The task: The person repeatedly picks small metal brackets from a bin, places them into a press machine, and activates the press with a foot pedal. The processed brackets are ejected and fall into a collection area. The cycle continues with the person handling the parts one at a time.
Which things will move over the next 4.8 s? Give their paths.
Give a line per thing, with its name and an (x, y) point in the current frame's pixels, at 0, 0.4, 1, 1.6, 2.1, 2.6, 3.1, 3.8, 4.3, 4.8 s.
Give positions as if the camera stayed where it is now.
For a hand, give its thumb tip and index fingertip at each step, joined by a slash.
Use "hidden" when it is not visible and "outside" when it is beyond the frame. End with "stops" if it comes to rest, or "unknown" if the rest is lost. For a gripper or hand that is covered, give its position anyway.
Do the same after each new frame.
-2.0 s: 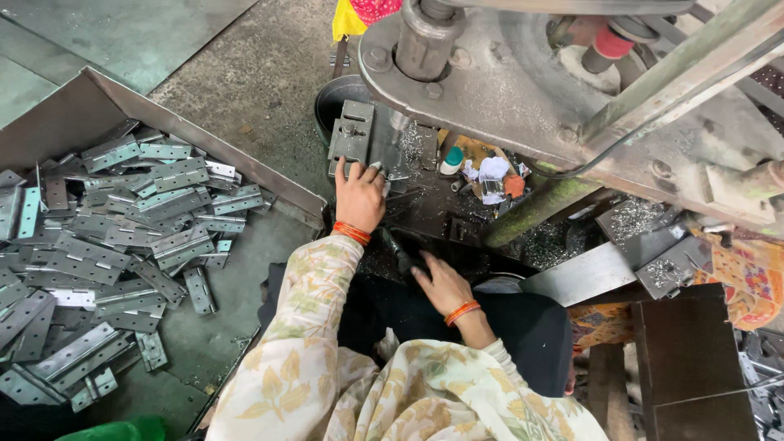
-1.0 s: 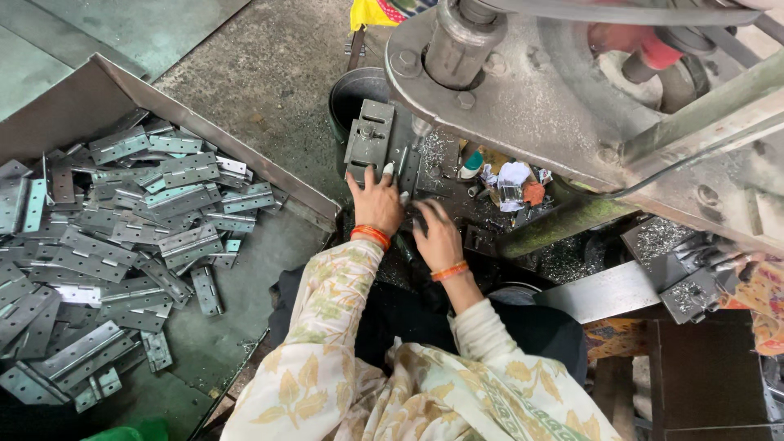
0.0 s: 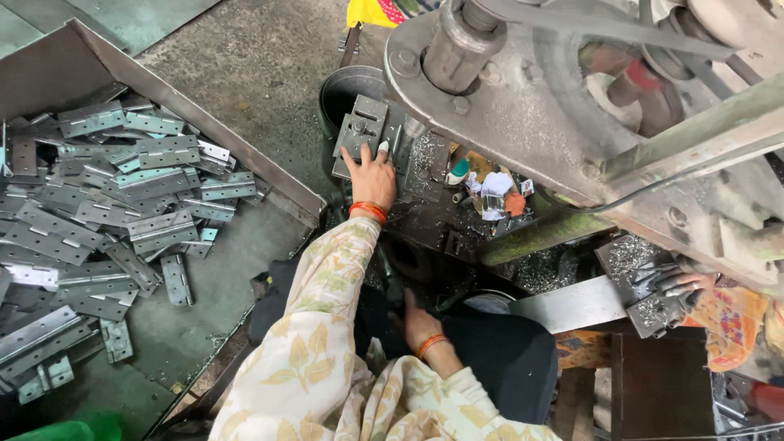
steel hinge: (396, 147) (393, 140) (395, 134) (398, 127) (398, 128) (397, 122) hidden hidden hidden hidden
steel hinge: (176, 281) (176, 281) (176, 281) (176, 281) (176, 281) (176, 281) (176, 281) (237, 286) (253, 262) (410, 170)
metal press lever with black grip: (393, 290) (399, 288) (397, 289) (399, 287) (398, 288) (395, 290) (420, 275) (417, 278) (407, 284) (397, 285)
left hand: (388, 170)/(386, 168) (388, 164)/(387, 160) (393, 164)/(388, 159) (393, 161)/(390, 160) (395, 156)/(387, 153) (386, 158)/(382, 147) (246, 252)/(230, 233) (245, 294)/(241, 278) (246, 264)/(232, 243) (390, 207)/(391, 185)
right hand: (392, 312)/(410, 287) (402, 314)/(418, 289) (399, 319)/(415, 291) (398, 311)/(416, 286) (398, 310)/(416, 285) (393, 317)/(410, 294) (416, 294)/(428, 269) (414, 298)/(425, 273) (408, 308)/(425, 282) (402, 310)/(420, 282)

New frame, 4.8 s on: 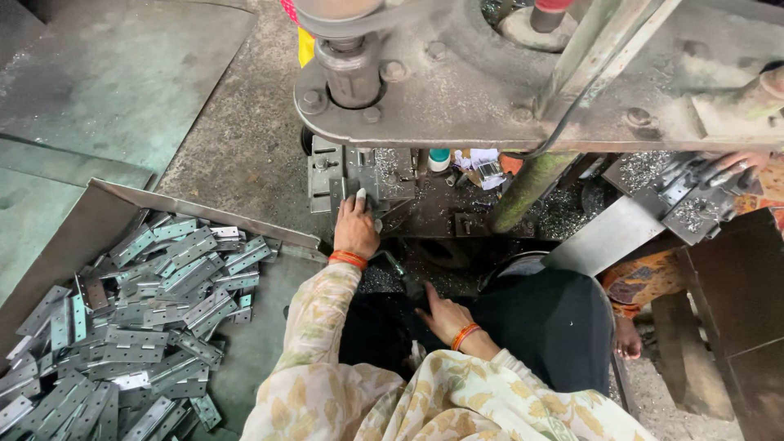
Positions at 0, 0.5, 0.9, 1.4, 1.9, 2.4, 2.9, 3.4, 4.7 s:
steel hinge: (363, 186) (358, 187) (361, 174) (359, 166) (359, 166) (359, 169) (358, 173) (362, 164) (358, 161)
metal press lever with black grip: (413, 289) (409, 289) (411, 293) (417, 291) (419, 299) stops
left hand: (374, 223)/(368, 203) (368, 217)/(354, 202) (360, 200)/(359, 193) (365, 193)/(362, 186) (363, 183)/(361, 183) (359, 186)/(360, 181) (362, 195)/(361, 185) (362, 185)/(363, 176) (365, 181)/(361, 177)
right hand: (420, 311)/(431, 279) (414, 311)/(427, 279) (415, 314)/(428, 285) (424, 316)/(436, 285) (424, 322)/(437, 291) (421, 319)/(433, 289) (419, 330)/(433, 299) (419, 322)/(434, 293) (419, 328)/(432, 300)

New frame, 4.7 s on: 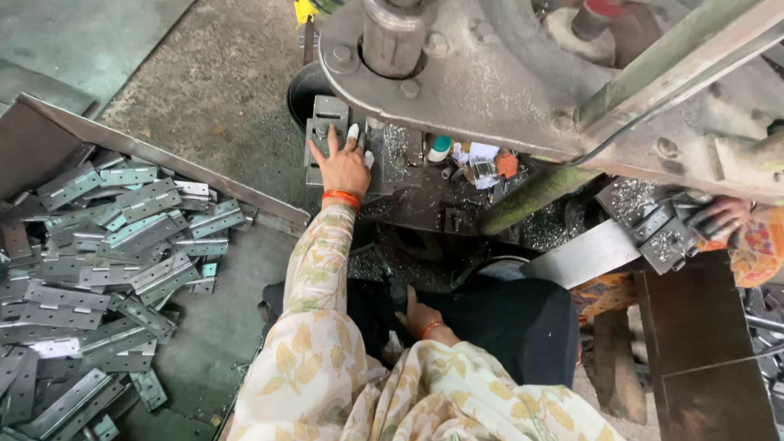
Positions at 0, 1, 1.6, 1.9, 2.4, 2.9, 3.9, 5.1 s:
steel hinge: (370, 142) (370, 169) (386, 192) (398, 169) (376, 165) (372, 159) (366, 137) hidden
metal press lever with black grip: (397, 292) (408, 279) (403, 272) (403, 272) (400, 253) (406, 298) (407, 292) (419, 270)
left hand: (363, 161)/(358, 156) (361, 191)/(360, 181) (372, 184)/(357, 177) (361, 177)/(352, 155) (368, 186)/(366, 176) (369, 183)/(363, 181) (362, 160)/(362, 160) (333, 164)/(323, 153)
right hand: (398, 317)/(412, 289) (410, 302)/(425, 273) (421, 234)/(428, 215) (411, 184)/(415, 167) (402, 249)/(404, 222) (403, 316)/(418, 284) (406, 317)/(420, 284) (420, 291)/(430, 263)

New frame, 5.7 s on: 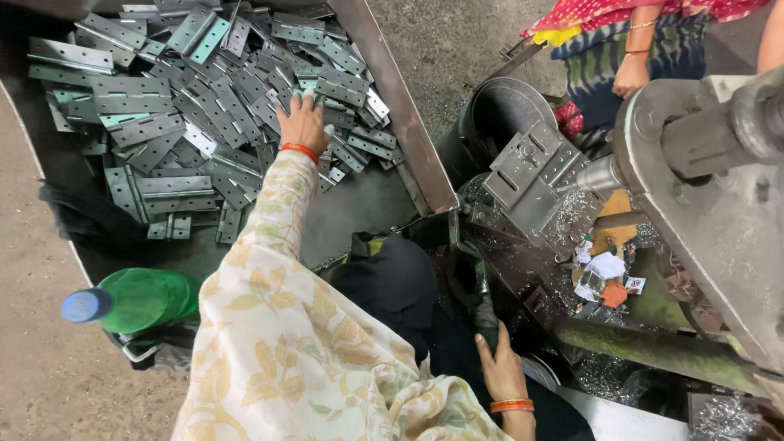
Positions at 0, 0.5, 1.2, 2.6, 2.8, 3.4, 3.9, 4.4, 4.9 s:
left hand: (327, 129)/(318, 99) (348, 96)/(323, 77) (347, 149)/(328, 133) (469, 298)/(476, 273) (457, 297)/(466, 271) (462, 295)/(467, 273) (469, 294)/(471, 274) (474, 297)/(481, 272) (484, 293)/(488, 264)
right hand: (480, 336)/(501, 320) (484, 343)/(506, 326) (479, 337)/(497, 320) (478, 338)/(503, 314) (474, 336)/(500, 313) (472, 328)/(500, 307) (477, 331)/(505, 309) (484, 333)/(509, 313) (479, 323)/(513, 305)

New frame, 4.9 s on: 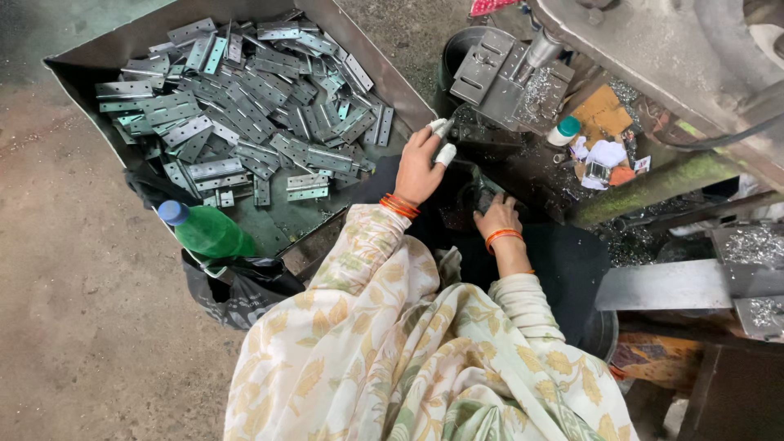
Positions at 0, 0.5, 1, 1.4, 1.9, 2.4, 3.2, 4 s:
steel hinge: (331, 160) (336, 163) (327, 163) (302, 162) (478, 68) (498, 112) (496, 105) (499, 95)
metal press lever with black grip: (485, 198) (480, 196) (475, 205) (465, 204) (469, 204) (466, 208) (467, 210) (464, 225)
left hand: (447, 154)/(442, 128) (320, 171)/(324, 143) (312, 185)/(321, 166) (298, 165)/(294, 149) (464, 90)/(478, 67) (487, 138)/(486, 117) (477, 127)/(474, 128) (484, 117)/(482, 115)
right hand: (475, 214)/(502, 192) (471, 215)/(493, 195) (463, 217)/(489, 196) (457, 220)/(474, 208) (459, 221)/(481, 204) (456, 223)/(482, 203) (455, 222)/(478, 207) (456, 239)/(475, 221)

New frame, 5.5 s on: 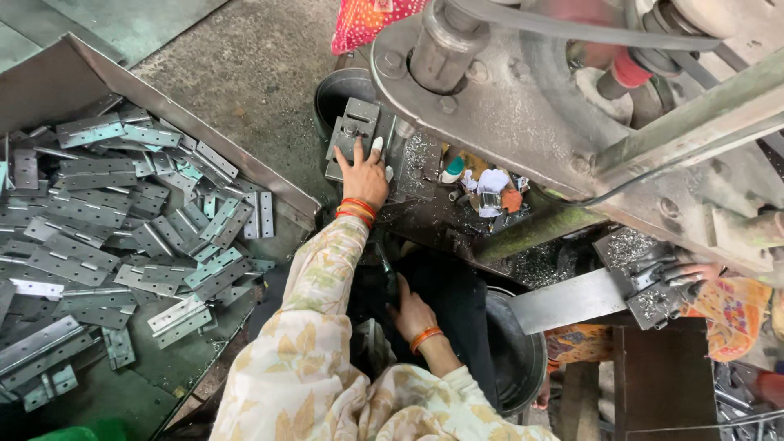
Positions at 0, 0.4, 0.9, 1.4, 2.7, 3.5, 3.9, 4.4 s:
steel hinge: (391, 147) (391, 140) (376, 176) (383, 179) (388, 161) (386, 150) (388, 145) (389, 138)
metal press lever with black grip: (391, 287) (383, 287) (395, 278) (398, 275) (395, 283) (383, 299) stops
left hand: (382, 166)/(380, 158) (382, 156)/(379, 154) (379, 191)/(373, 184) (381, 188)/(383, 171) (377, 179)/(376, 170) (377, 171)/(376, 165) (379, 160)/(378, 156) (385, 161)/(382, 149)
right hand: (390, 308)/(402, 274) (378, 309)/(394, 277) (391, 298)/(406, 267) (393, 287)/(407, 262) (392, 303)/(408, 273) (380, 318)/(396, 287) stops

